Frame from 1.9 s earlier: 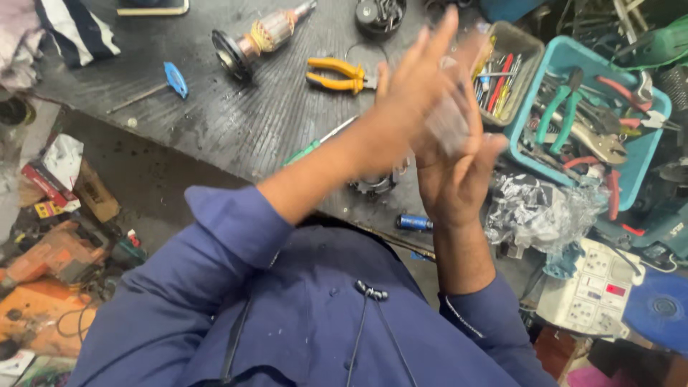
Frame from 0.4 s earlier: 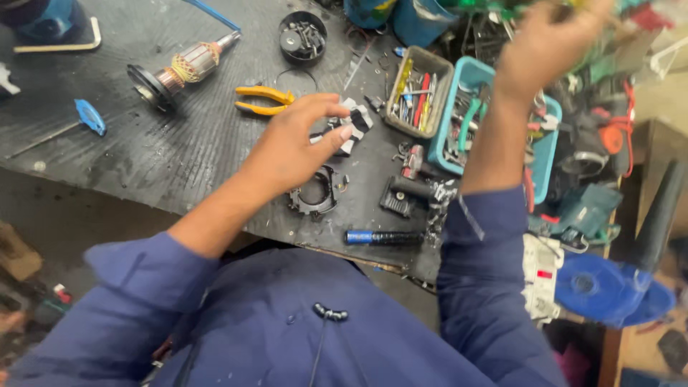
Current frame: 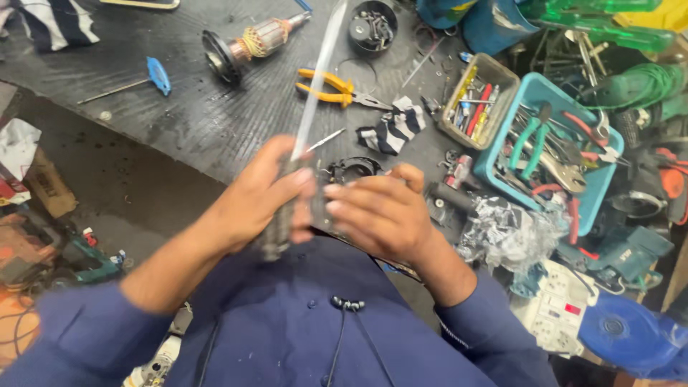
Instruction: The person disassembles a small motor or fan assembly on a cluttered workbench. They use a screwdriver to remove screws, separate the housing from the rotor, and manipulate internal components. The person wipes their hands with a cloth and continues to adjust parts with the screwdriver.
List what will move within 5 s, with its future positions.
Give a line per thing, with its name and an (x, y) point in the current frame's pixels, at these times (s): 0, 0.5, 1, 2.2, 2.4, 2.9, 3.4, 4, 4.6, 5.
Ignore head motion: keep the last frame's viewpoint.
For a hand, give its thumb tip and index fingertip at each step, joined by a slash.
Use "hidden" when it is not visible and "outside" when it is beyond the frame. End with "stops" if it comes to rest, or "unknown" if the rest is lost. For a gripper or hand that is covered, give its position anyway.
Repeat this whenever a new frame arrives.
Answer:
long screwdriver with tape-wrapped handle: (301, 140) (260, 207) (210, 261) (206, 250) (207, 249) (192, 212) (193, 224) (200, 256) (196, 236) (205, 261)
black motor brush holder assembly: (353, 174) (343, 193) (336, 257) (335, 254) (337, 256) (341, 255) (341, 258) (340, 262) (344, 258) (345, 258)
left hand: (305, 179)/(307, 160) (216, 257)/(223, 211) (147, 291)/(159, 244) (120, 269)/(160, 228) (118, 263)/(159, 226) (185, 194)/(177, 193) (173, 214)/(167, 222) (180, 281)/(145, 270) (169, 243)/(168, 233) (177, 276)/(164, 270)
right hand: (333, 219)/(330, 197) (328, 212)/(342, 153) (331, 293)/(323, 244) (326, 286)/(315, 236) (329, 289)/(318, 237) (343, 248)/(332, 231) (332, 251)/(327, 237) (345, 261)/(332, 238) stops

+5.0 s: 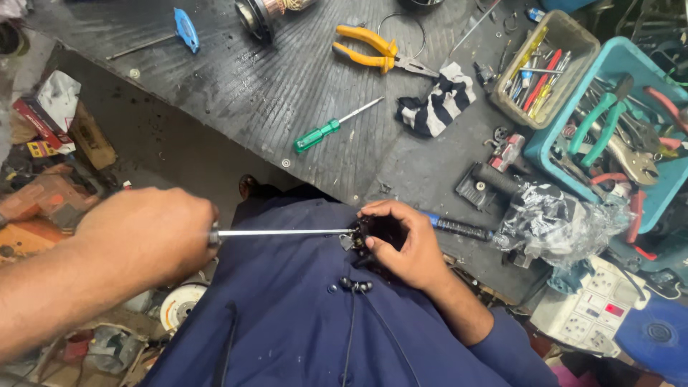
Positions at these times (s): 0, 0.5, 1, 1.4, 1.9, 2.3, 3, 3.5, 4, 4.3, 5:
long screwdriver with tape-wrapped handle: (231, 233) (253, 148) (307, 109) (302, 112) stops
black motor brush holder assembly: (374, 240) (396, 209) (347, 193) (269, 165) (249, 165) (288, 185) (356, 190) (332, 183) (319, 176) stops
small green-handled screwdriver: (337, 124) (337, 124) (337, 124) (337, 124) (337, 124) (337, 124) (336, 127) (248, 196) (256, 177) (254, 172) (275, 179)
left hand: (204, 247)/(192, 240) (193, 177)/(192, 136) (269, 157)/(278, 137) (220, 191)/(239, 155) (204, 177)/(224, 144) (265, 165)/(280, 154) (316, 139)/(318, 125) (235, 210)/(253, 177) (244, 188)/(246, 168) (243, 181)/(249, 162) (245, 169)/(251, 163)
right hand: (371, 240)/(365, 213) (378, 251)/(405, 164) (324, 236)/(365, 160) (240, 198)/(294, 132) (249, 185)/(291, 163) (284, 219)/(328, 183) (330, 206)/(350, 162) (313, 189)/(336, 150) (296, 178)/(322, 146) stops

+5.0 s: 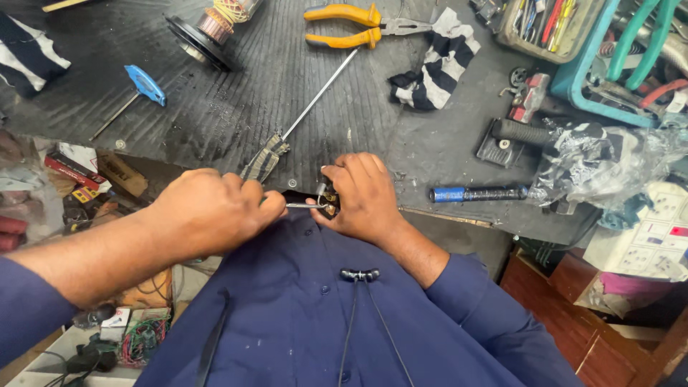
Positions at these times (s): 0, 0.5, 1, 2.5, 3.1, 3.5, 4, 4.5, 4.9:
black motor brush holder assembly: (329, 198) (316, 202) (318, 200) (384, 159) (381, 158) stops
small green-handled screwdriver: (286, 205) (282, 206) (265, 198) (373, 105) stops
left hand: (253, 214)/(256, 206) (283, 208)/(262, 220) (263, 208)/(254, 190) (380, 184)/(391, 141) (380, 180)/(391, 139) (376, 176)/(383, 139) (374, 178)/(381, 141) stops
right hand: (310, 202)/(324, 168) (310, 209)/(315, 175) (309, 207)/(314, 170) (652, 159)/outside (507, 150)/(558, 116) (408, 182)/(418, 119) (407, 207)/(443, 111) (413, 210)/(460, 118) (411, 211)/(455, 122)

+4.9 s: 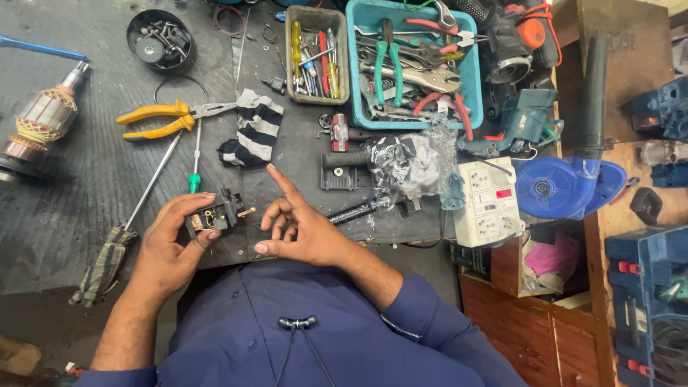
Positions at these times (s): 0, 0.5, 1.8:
left hand: (218, 232)/(209, 200) (216, 231)/(189, 181) (423, 305)/(406, 287)
right hand: (261, 251)/(272, 166) (288, 274)/(276, 215) (520, 320)/(511, 300)

